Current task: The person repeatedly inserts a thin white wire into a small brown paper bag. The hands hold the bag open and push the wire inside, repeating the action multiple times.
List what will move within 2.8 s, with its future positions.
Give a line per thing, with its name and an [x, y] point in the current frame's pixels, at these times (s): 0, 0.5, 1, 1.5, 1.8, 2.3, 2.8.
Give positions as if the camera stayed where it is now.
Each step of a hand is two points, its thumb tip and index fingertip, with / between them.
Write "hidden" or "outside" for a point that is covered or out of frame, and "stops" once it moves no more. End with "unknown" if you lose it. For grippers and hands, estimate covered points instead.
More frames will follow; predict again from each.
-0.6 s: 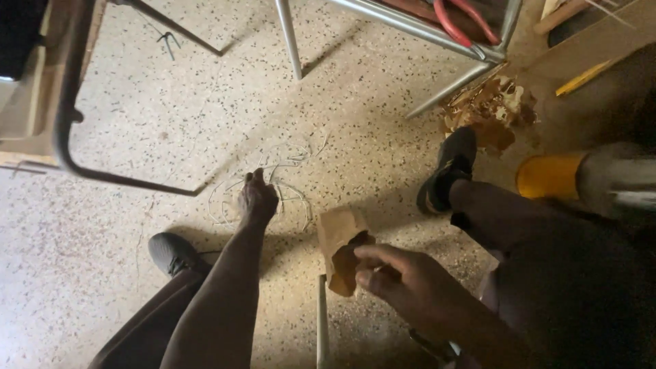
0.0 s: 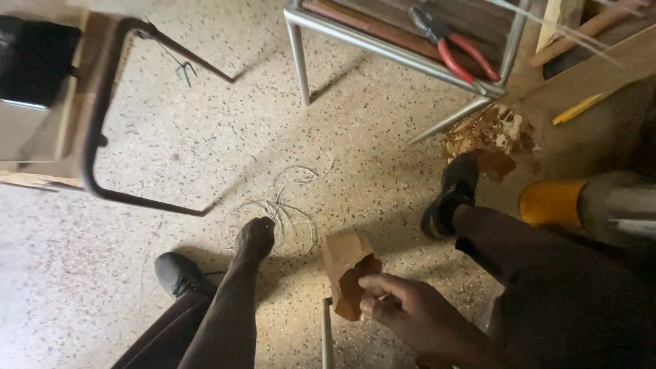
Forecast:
small brown paper bag: [350, 273] outside outside outside outside outside outside
thin curved white wire: [279, 208] [369, 289] outside outside outside outside outside
left hand: [271, 224]/[269, 229] [373, 333]/[370, 327] outside outside/[337, 361] outside outside/[323, 362] outside/[346, 366]
right hand: [370, 306]/[364, 289] [370, 337]/[362, 321] outside outside outside outside/[395, 355] outside

